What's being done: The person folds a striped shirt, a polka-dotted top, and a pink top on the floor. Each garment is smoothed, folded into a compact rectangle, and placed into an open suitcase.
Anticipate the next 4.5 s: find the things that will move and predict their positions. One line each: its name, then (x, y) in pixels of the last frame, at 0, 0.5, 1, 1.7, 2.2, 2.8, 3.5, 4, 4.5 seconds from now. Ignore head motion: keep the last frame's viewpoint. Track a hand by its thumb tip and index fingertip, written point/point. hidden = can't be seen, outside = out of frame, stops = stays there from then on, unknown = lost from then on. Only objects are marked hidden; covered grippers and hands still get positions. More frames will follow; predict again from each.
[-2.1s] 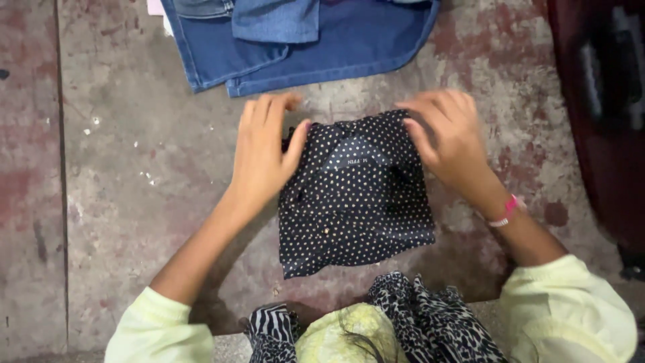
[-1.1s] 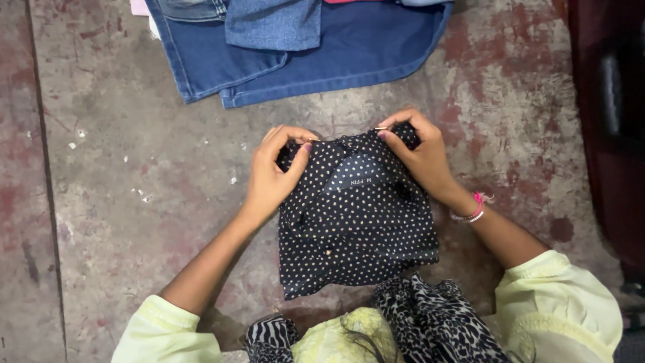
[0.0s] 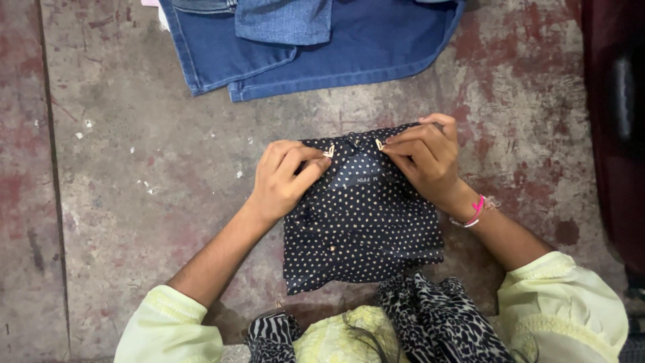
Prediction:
black polka-dot top: (362, 210) (362, 209) (362, 209) (363, 210) (362, 206) (354, 182) (357, 185) (376, 198) (396, 204)
left hand: (321, 170)/(326, 161) (320, 159)/(317, 157) (319, 149)/(317, 140) (318, 151)/(316, 141) (300, 129)/(297, 121) (356, 258)/(345, 187) (340, 236)/(352, 198) (351, 239)/(363, 203) (407, 287)/(414, 243)
right hand: (382, 146)/(392, 149) (382, 146)/(392, 151) (380, 148)/(391, 152) (381, 143)/(389, 137) (400, 118)/(398, 97) (369, 251)/(360, 196) (382, 234)/(368, 197) (394, 255)/(386, 210) (421, 256)/(400, 220)

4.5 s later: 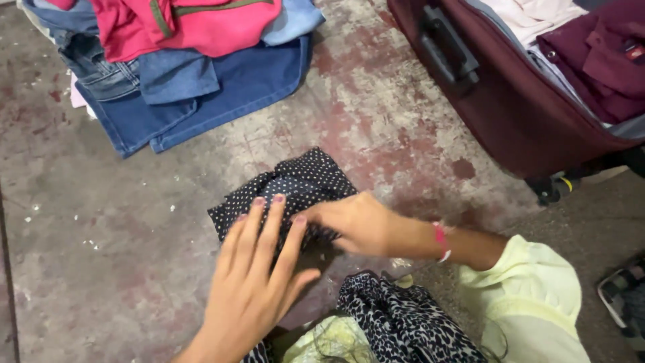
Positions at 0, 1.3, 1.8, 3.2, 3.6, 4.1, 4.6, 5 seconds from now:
black polka-dot top: (287, 200) (591, 14) (515, 5) outside stops
pink polo shirt: (186, 24) (186, 24) (186, 24) (186, 24) outside (232, 62) (288, 77) (306, 78)
left hand: (307, 269)/(290, 224) (546, 30)/(527, 25) (508, 48)/(494, 48) (156, 52)/outside (159, 48)/(147, 22) (319, 149)/(304, 104) (280, 148)/(274, 118) (221, 118)/(222, 99)
right hand: (338, 244)/(304, 215) (547, 32)/outside (504, 36)/outside (251, 40)/outside (254, 24)/(245, 13) (360, 117)/(339, 74) (430, 136)/(412, 122) (370, 168)/(367, 133)

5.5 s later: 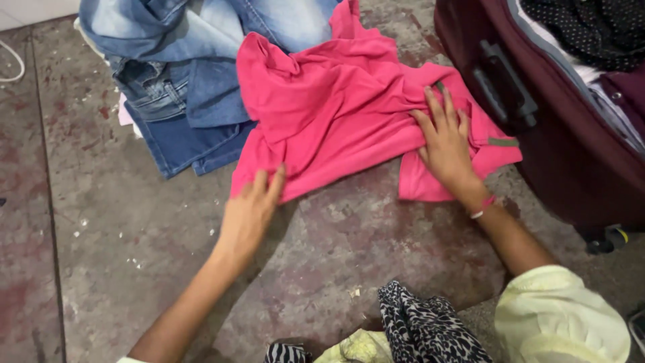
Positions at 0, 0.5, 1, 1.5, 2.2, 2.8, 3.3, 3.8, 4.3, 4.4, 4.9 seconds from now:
pink polo shirt: (353, 116) (367, 125) (404, 302) (296, 213) (299, 212) (291, 200) (285, 200) (303, 200) (317, 211) (321, 215) (322, 221)
left hand: (267, 197)/(278, 166) (294, 130)/(301, 111) (265, 333)/(279, 320) (134, 172)/(146, 154) (247, 191)/(240, 165) (241, 191)/(235, 168) (306, 298)/(293, 253) (277, 334)/(292, 296) outside/(194, 335) outside/(190, 343) outside
right hand: (417, 145)/(415, 112) (414, 156)/(415, 137) (471, 262)/(453, 259) (369, 82)/(362, 67) (420, 42)/(420, 41) (406, 178)/(418, 147) (431, 212)/(432, 191) (527, 204)/(519, 198) (530, 238)/(528, 222) (542, 236)/(540, 223) (551, 224)/(534, 213)

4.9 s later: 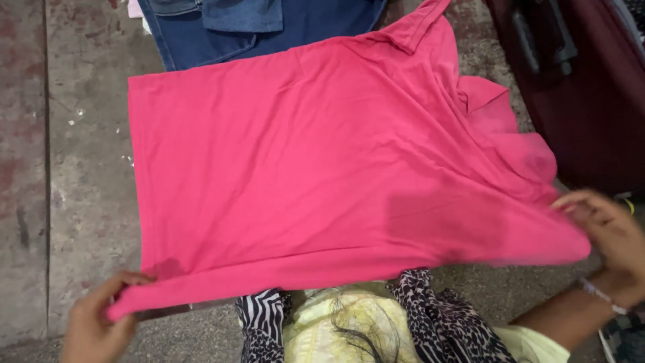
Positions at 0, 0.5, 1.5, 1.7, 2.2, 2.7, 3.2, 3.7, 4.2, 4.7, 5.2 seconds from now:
pink polo shirt: (328, 166) (315, 147) (312, 150) (314, 149) (312, 150) (316, 157) (314, 148) (316, 152) stops
left hand: (135, 302)/(146, 281) (133, 243)/(124, 228) (131, 234)/(119, 216) (133, 233)/(130, 217) (136, 231)/(141, 216) (117, 238)/(124, 221) (121, 242)/(120, 201) (131, 224)/(122, 199) (129, 227)/(102, 207) (123, 227)/(114, 219) (127, 224)/(122, 217)
right hand: (558, 202)/(543, 190) (530, 150)/(530, 123) (453, 224)/(459, 178) (441, 210)/(448, 185) (441, 197)/(450, 182) (537, 237)/(533, 209) (451, 94)/(459, 81) (489, 56)/(473, 49) (469, 81)/(480, 50) (496, 164)/(507, 147) (549, 107)/(554, 99)

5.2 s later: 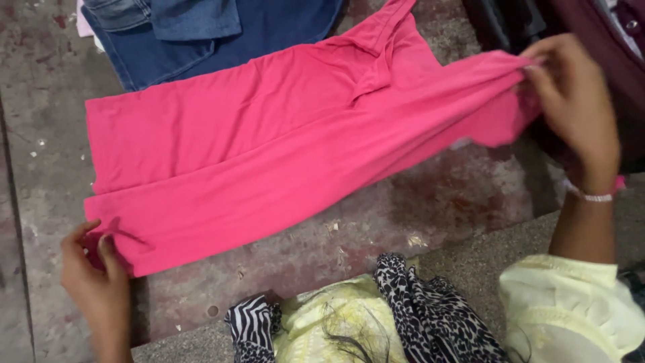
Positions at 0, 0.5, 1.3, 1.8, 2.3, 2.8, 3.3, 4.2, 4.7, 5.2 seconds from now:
pink polo shirt: (292, 146) (293, 148) (288, 163) (290, 165) (300, 161) (299, 164) (303, 159) (305, 166) (304, 159) (310, 163)
left hand: (104, 239)/(97, 233) (97, 256)/(88, 250) (113, 281)/(110, 260) (235, 163)/(235, 140) (198, 101)/(184, 80) (224, 99)/(214, 68) (237, 95)/(231, 67) (402, 159)/(412, 148) (401, 70)/(409, 34) (416, 29)/outside
right hand: (524, 72)/(529, 62) (516, 164)/(521, 157) (511, 177)/(530, 165) (434, 67)/(427, 38) (425, 4)/outside outside outside (482, 159)/(486, 138) (468, 122)/(472, 101) (464, 100)/(469, 91)

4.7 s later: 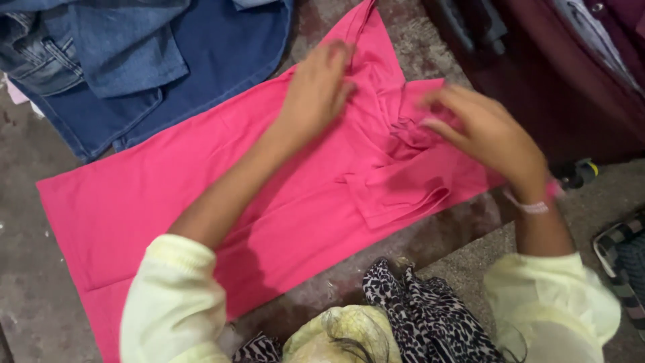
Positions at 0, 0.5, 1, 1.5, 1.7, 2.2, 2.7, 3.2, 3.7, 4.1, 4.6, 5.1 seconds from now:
pink polo shirt: (267, 197) (278, 194) (283, 189) (282, 187) (288, 188) (295, 194) (288, 206) (282, 207) (287, 206) (291, 211) (287, 228) (293, 239)
left hand: (351, 85)/(350, 50) (361, 37)/(348, 1) (315, 15)/outside outside outside (366, 30)/outside (152, 175)/(136, 151) (91, 193)/(72, 192) (80, 213)/(59, 205) (80, 221)/(70, 215) (47, 265)/(48, 254) (78, 321)/(82, 307)
right hand: (426, 129)/(426, 106) (421, 103)/(425, 92) (431, 84)/(428, 73) (438, 93)/(453, 82) (428, 87)/(451, 73) (384, 17)/outside (389, 24)/outside (365, 4)/(376, 11) (384, 68)/(359, 42) (366, 32)/(372, 27) (414, 107)/(429, 73) (448, 211)/(432, 195)

